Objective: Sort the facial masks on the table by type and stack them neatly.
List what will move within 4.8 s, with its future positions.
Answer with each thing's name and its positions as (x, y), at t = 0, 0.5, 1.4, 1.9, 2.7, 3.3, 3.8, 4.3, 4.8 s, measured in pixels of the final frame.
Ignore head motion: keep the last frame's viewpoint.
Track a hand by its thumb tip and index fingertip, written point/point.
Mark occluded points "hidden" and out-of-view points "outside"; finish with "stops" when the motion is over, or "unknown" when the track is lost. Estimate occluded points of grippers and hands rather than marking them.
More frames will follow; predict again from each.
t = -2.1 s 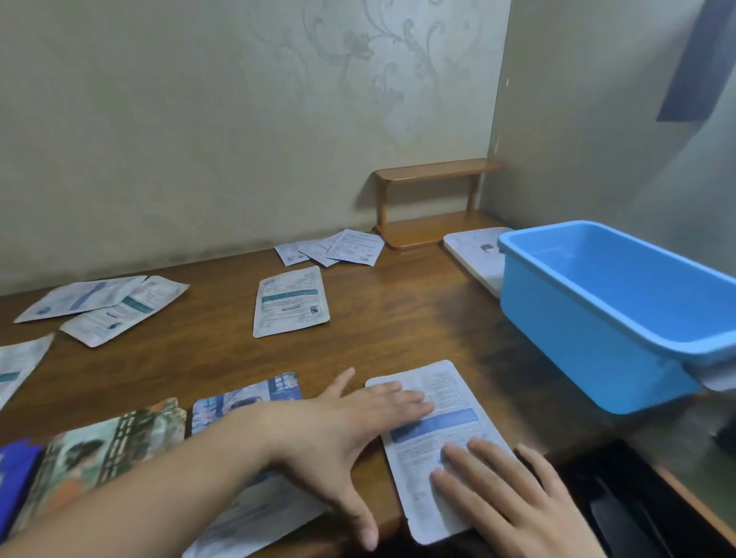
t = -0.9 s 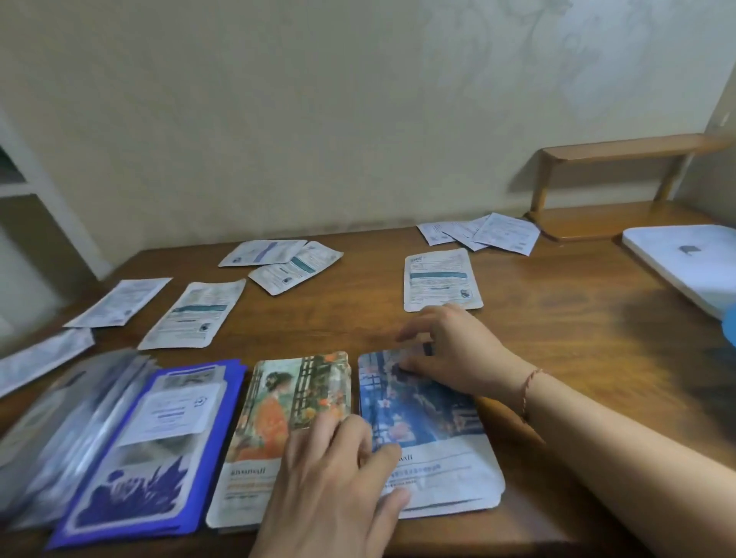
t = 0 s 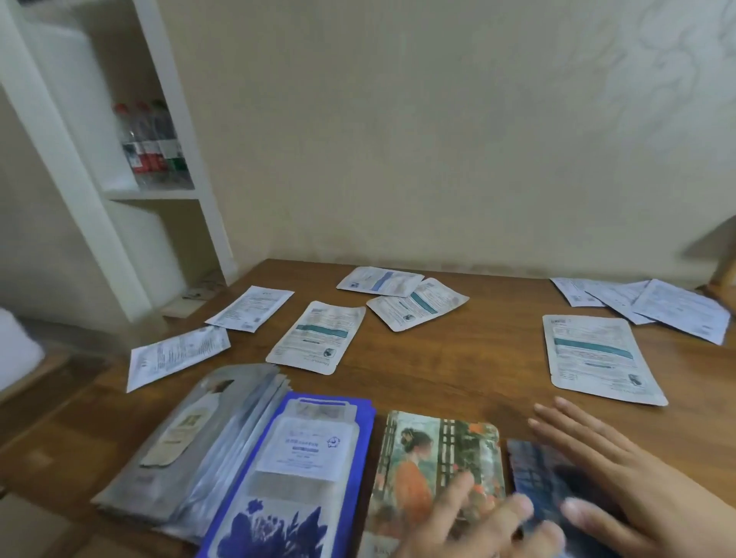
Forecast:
blue illustrated mask packet: (379, 281) (379, 281) (390, 286) (530, 381) outside (591, 539) stops
green illustrated mask packet: (599, 358) (599, 358) (599, 358) (599, 358) (599, 358) (599, 358) (592, 353) outside outside
left hand: (488, 535)/(509, 524) (368, 324)/(365, 304) (370, 258)/(372, 259) (480, 317)/(481, 310) (595, 497)/(590, 437) (571, 445)/(558, 386) (540, 387)/(530, 346) outside outside
right hand: (550, 502)/(516, 420) (391, 297)/(391, 280) (419, 262)/(405, 281) (572, 374)/(574, 328) outside/(632, 511) (635, 536)/(614, 447) (588, 397)/(573, 350) outside outside

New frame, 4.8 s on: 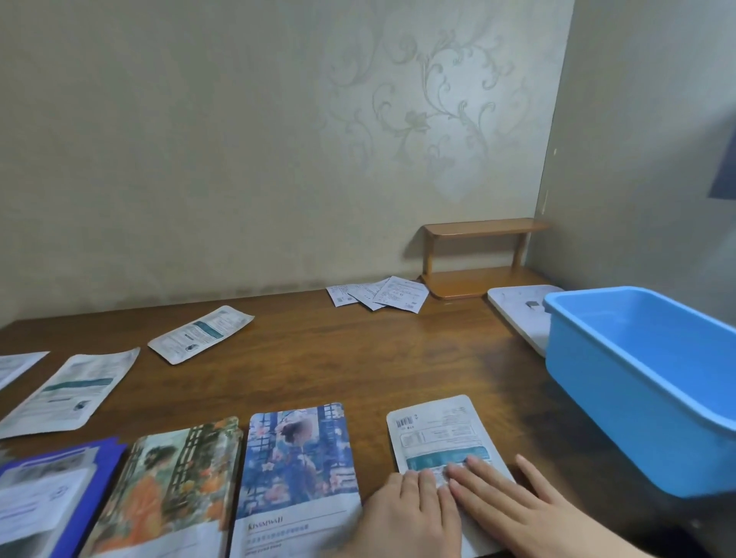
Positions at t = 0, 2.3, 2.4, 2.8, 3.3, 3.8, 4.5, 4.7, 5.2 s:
blue illustrated mask packet: (297, 483) (297, 483) (297, 483) (303, 490) (292, 485) (305, 489) (301, 491) (305, 491) (297, 504)
green illustrated mask packet: (451, 466) (278, 444) stops
left hand: outside/(409, 541) (276, 432)/(291, 366) (242, 415)/(256, 355) (298, 454)/(306, 416) (301, 444)/(284, 435) (305, 450)/(314, 398) (305, 449)/(315, 401) (305, 450)/(315, 402) (68, 402)/(58, 403)

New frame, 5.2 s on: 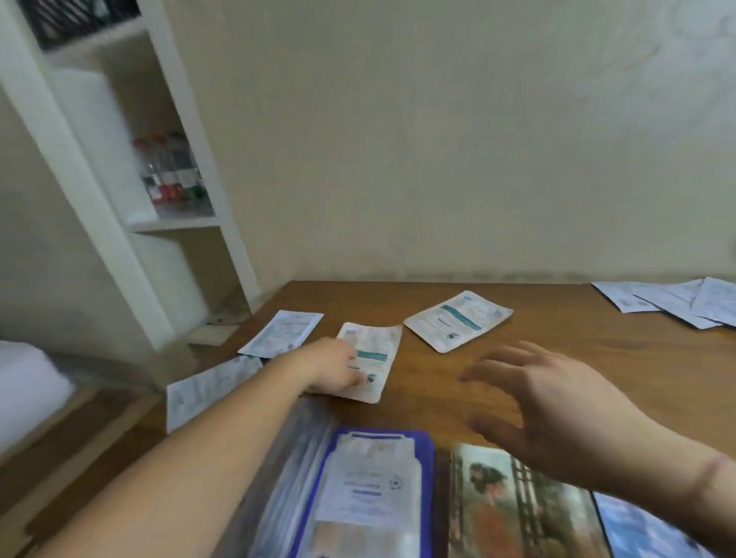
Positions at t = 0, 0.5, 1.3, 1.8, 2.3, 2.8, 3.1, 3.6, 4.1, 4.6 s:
green illustrated mask packet: (363, 360) (348, 354) (410, 333) outside outside outside outside hidden hidden hidden
green illustrated mask packet: (458, 320) (458, 320) (458, 320) (458, 320) (458, 320) (458, 320) (458, 320) (459, 316) (450, 333) (473, 332)
left hand: (364, 374)/(350, 370) (319, 373)/(341, 351) (375, 290)/(376, 300) (668, 375)/(696, 392) outside outside outside (449, 342)/(433, 337) (446, 369)/(437, 339) (473, 349)/(452, 354)
right hand: (459, 415)/(450, 378) (340, 392)/(348, 375) (430, 336)/(423, 336) outside outside outside outside (619, 388)/(606, 346) (466, 347)/(449, 319) (490, 357)/(455, 339)

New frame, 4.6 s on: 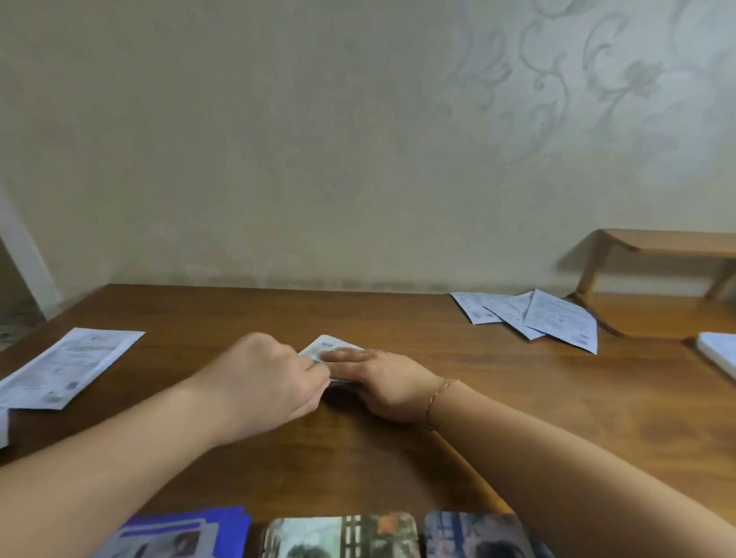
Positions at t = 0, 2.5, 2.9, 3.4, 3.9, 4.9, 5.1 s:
white mask sachet with teal label: (3, 428) (3, 428) (3, 428) (3, 428) (3, 428) outside outside

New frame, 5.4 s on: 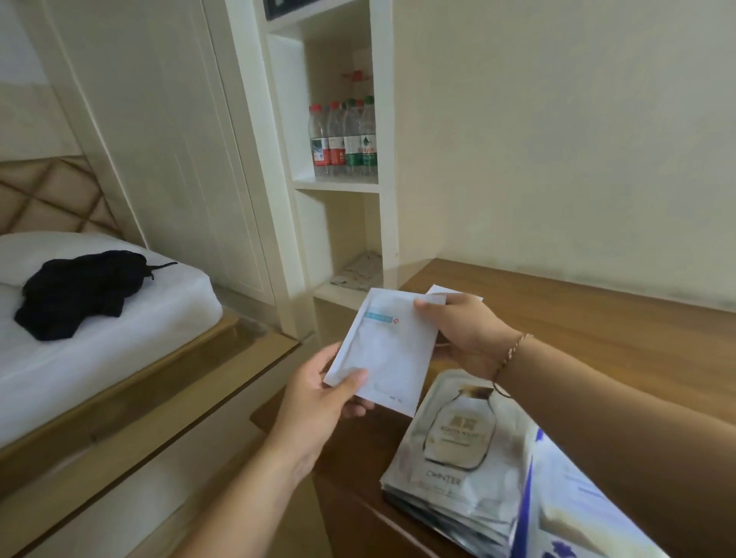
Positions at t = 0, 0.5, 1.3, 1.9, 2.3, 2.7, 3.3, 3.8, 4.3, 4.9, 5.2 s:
white mask sachet with teal label: (388, 349) outside hidden hidden hidden hidden hidden hidden hidden hidden hidden
white mask sachet with teal label: (446, 292) (446, 292) (446, 292) (446, 292) (446, 292) (446, 292) (447, 307) (446, 301) (504, 339) outside hidden
left hand: (368, 370)/(356, 343) outside unknown
right hand: (415, 303)/(409, 307) outside unknown

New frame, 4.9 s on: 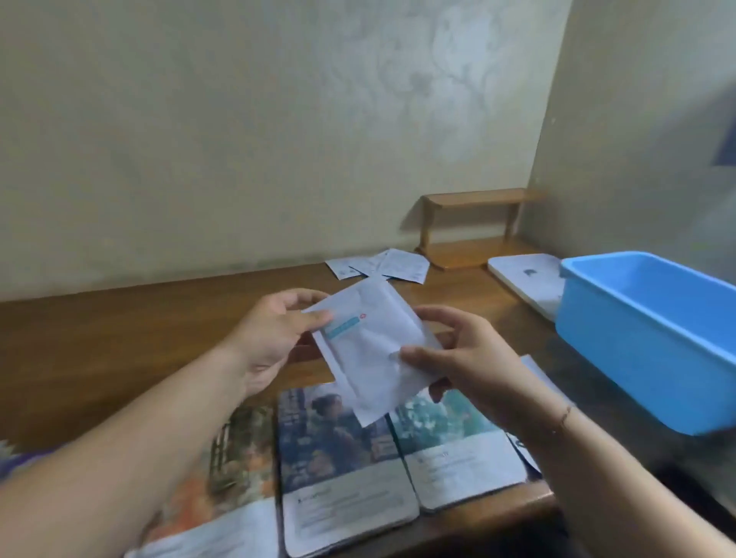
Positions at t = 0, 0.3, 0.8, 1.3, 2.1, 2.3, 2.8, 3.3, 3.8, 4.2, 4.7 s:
white mask sachet with teal label: (374, 349) (529, 382) (517, 413) (524, 424) (515, 423) (515, 423) (515, 423) (515, 423) hidden hidden hidden
white mask sachet with teal label: (404, 265) (404, 265) (404, 265) (404, 265) (405, 266) (392, 284) (392, 277) (439, 312) (558, 402) stops
left hand: (334, 314)/(332, 304) (503, 345)/(495, 334) (507, 364)/(495, 358) (512, 390)/(497, 371) (359, 332)/(359, 318) (362, 328)/(361, 312) (368, 288)/(371, 293) (399, 289)/(398, 299) (516, 360)/(506, 360) (509, 364)/(500, 367) (493, 345)/(477, 332)
right hand: (401, 353)/(401, 319) (581, 390)/(585, 372) (574, 415)/(581, 400) (580, 446)/(530, 375) (387, 290)/(400, 290) (391, 299)/(395, 304) (429, 250)/(422, 258) (477, 306)/(471, 285) (583, 426)/(578, 403) (568, 459)/(564, 453) (547, 414)/(547, 416)

